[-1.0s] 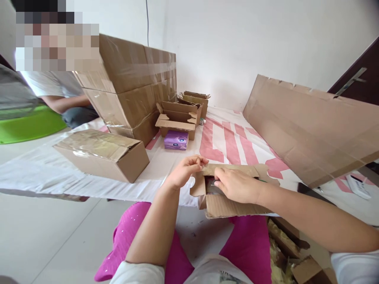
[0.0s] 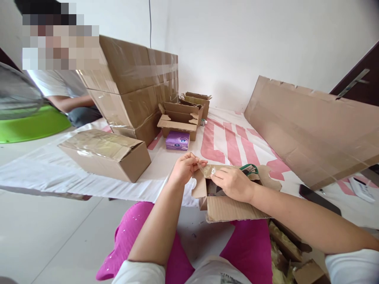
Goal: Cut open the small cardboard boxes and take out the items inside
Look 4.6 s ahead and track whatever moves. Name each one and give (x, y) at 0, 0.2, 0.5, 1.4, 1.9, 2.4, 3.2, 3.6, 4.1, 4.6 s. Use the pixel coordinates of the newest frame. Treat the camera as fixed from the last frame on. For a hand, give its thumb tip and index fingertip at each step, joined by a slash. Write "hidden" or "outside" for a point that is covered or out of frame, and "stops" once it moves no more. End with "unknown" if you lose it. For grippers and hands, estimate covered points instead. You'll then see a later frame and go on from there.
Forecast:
small cardboard box with notched flaps: (236, 197) (235, 197) (235, 194) (235, 201) (239, 191) (239, 191) (238, 192) (236, 186) (226, 178) (181, 147)
pack of wet wipes: (225, 188) (225, 188) (225, 188) (225, 188) (225, 188) (225, 188) (225, 188) (224, 187) (227, 168) (241, 170)
green utility knife: (249, 169) (248, 168) (246, 165) (286, 189) (320, 210) (298, 217) (271, 193) stops
strip of clear tape: (212, 170) (212, 171) (208, 169) (212, 165) (301, 168) (280, 217) hidden hidden hidden hidden
left hand: (200, 159)/(194, 161) (199, 157)/(193, 159) (198, 153)/(193, 158) (202, 158)/(199, 161) (201, 164)/(195, 159) (198, 157)/(193, 157) (220, 207)/(218, 175) (217, 210)/(214, 189) (204, 185)/(203, 181) (157, 162)/(165, 152)
right hand: (216, 178)/(215, 183) (216, 177)/(217, 183) (214, 176)/(217, 181) (214, 182)/(218, 171) (301, 178)/(301, 182) (288, 215)/(296, 218) (271, 161)/(273, 159) (232, 199)/(220, 179) (236, 175)/(235, 159) (243, 179)/(246, 168)

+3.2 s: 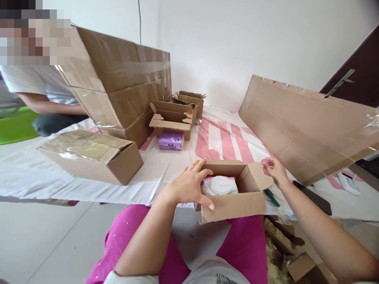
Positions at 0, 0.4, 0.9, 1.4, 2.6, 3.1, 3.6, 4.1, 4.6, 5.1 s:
small cardboard box with notched flaps: (232, 191) (230, 185) (221, 177) (175, 147) stops
pack of wet wipes: (220, 186) (219, 186) (222, 167) (235, 169) (231, 186) (236, 171) (235, 143) (190, 175) (179, 172) (180, 163)
left hand: (214, 207)/(213, 174) (211, 210)/(209, 189) (198, 185)/(197, 181) (149, 163)/(158, 152) (221, 182)/(212, 169) (229, 168)/(223, 158) (231, 142)/(222, 138) (179, 179)/(171, 172) (172, 181)/(168, 166) (174, 170)/(171, 154)
right hand: (265, 159)/(267, 157) (226, 198)/(215, 179) (231, 174)/(229, 158) (237, 178)/(241, 166) (245, 184)/(245, 178) (235, 179)/(247, 164) (236, 151)/(241, 138) (199, 185)/(202, 163) (192, 177)/(192, 166) (193, 173)/(193, 166)

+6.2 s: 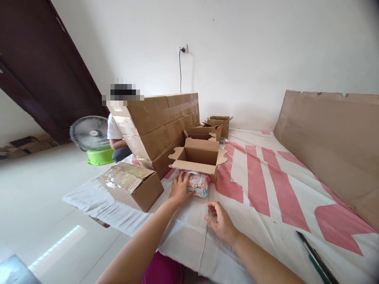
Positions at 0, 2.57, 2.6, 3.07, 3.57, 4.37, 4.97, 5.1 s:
small cardboard box with notched flaps: (199, 158) (199, 158) (199, 158) (199, 158) (199, 158) (204, 152) (197, 148) (197, 149)
pack of wet wipes: (197, 184) (191, 185) (191, 185) (191, 185) (191, 185) (190, 178) (183, 170) (189, 169)
open brown cardboard box: (204, 133) (214, 136) (214, 135) (208, 133) (204, 134) (207, 129) stops
left hand: (191, 192)/(191, 174) (190, 204)/(188, 189) (191, 205)/(188, 189) (193, 212)/(189, 189) (195, 214)/(189, 190) (188, 206)/(189, 203) (190, 214)/(193, 208) (191, 228)/(196, 219)
right hand: (207, 216)/(207, 205) (215, 134)/(216, 130) (214, 136)/(215, 129) (207, 132)/(208, 130) (196, 134)/(198, 132) (194, 183)/(189, 170) (179, 178)/(180, 162) (151, 192)/(154, 166)

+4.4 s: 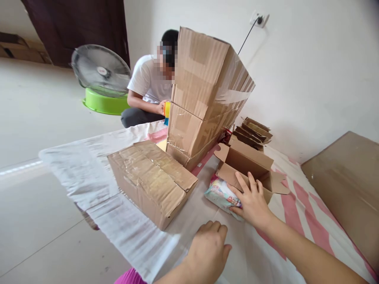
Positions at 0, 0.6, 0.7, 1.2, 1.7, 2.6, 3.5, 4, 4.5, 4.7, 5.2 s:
pack of wet wipes: (224, 195) (220, 182) (229, 183) stops
small taped cardboard box: (152, 181) (152, 181) (152, 181) (194, 220) outside outside outside outside outside outside outside
left hand: (228, 247)/(227, 238) (235, 266)/(233, 251) outside/(244, 279) outside outside outside outside outside outside outside outside
right hand: (231, 206)/(229, 185) (217, 194)/(222, 171) (191, 214)/(201, 170) (226, 264)/(221, 210) outside outside outside outside outside outside outside

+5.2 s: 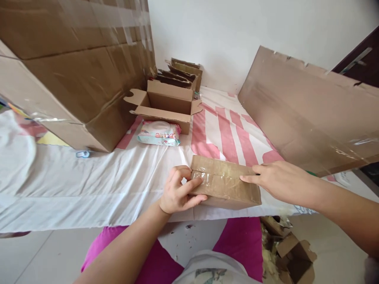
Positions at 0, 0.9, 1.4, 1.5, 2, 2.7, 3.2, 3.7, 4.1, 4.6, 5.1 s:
green utility knife: (257, 174) (279, 203) (279, 202) (280, 203) (259, 205) stops
small taped cardboard box: (225, 183) (230, 181) (229, 186) (231, 186) (231, 179) (225, 180) (215, 179) (215, 179) (215, 179) (219, 171) (218, 178)
white plastic packet: hidden (220, 177) (220, 177) (220, 177) (220, 177) (220, 177) (220, 177) (220, 177) (220, 177) (220, 177) (212, 175)
small blue and white sticker: hidden hidden hidden hidden hidden (188, 178) (189, 173) (274, 166) (297, 203) hidden hidden
left hand: (205, 197)/(203, 180) (206, 195)/(201, 185) (188, 176)/(187, 167) (188, 182)/(191, 170) (190, 179)/(190, 169) (189, 177)/(186, 169) (187, 174)/(180, 162) (187, 164)/(180, 161) (191, 160)/(184, 161) (196, 174)/(199, 158) (197, 189)/(197, 153)
right hand: (269, 176)/(241, 178) (263, 194)/(264, 192) (267, 199)/(265, 201) (268, 195)/(268, 193) (251, 183)/(255, 176) (262, 159)/(266, 150) (190, 182)/(194, 177) (278, 166)/(279, 171) (295, 202)/(304, 209) (274, 172)/(274, 171) (216, 179)/(208, 163)

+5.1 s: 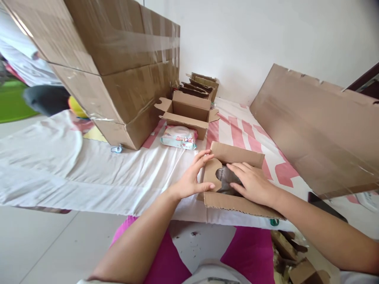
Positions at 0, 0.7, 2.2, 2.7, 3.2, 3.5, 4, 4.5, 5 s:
small taped cardboard box: (234, 181) (241, 194) (201, 142) (233, 166) (233, 177) (233, 173) stops
white plastic packet: (228, 178) (240, 177) (251, 174) (234, 199) hidden hidden hidden hidden hidden
left hand: (216, 188)/(217, 156) (211, 205)/(213, 156) (173, 148)/(181, 145) (202, 184)/(194, 139) (207, 177)/(214, 161) (203, 174)/(215, 165) (214, 191)/(216, 167) (218, 198)/(222, 198) (221, 199)/(225, 200)
right hand: (231, 182)/(224, 167) (253, 177)/(259, 184) (257, 180)/(252, 182) (255, 189)/(255, 169) (255, 182)/(255, 170) (264, 181)/(260, 174) (243, 201)/(239, 195) (233, 202)/(232, 199) (235, 198)/(235, 204)

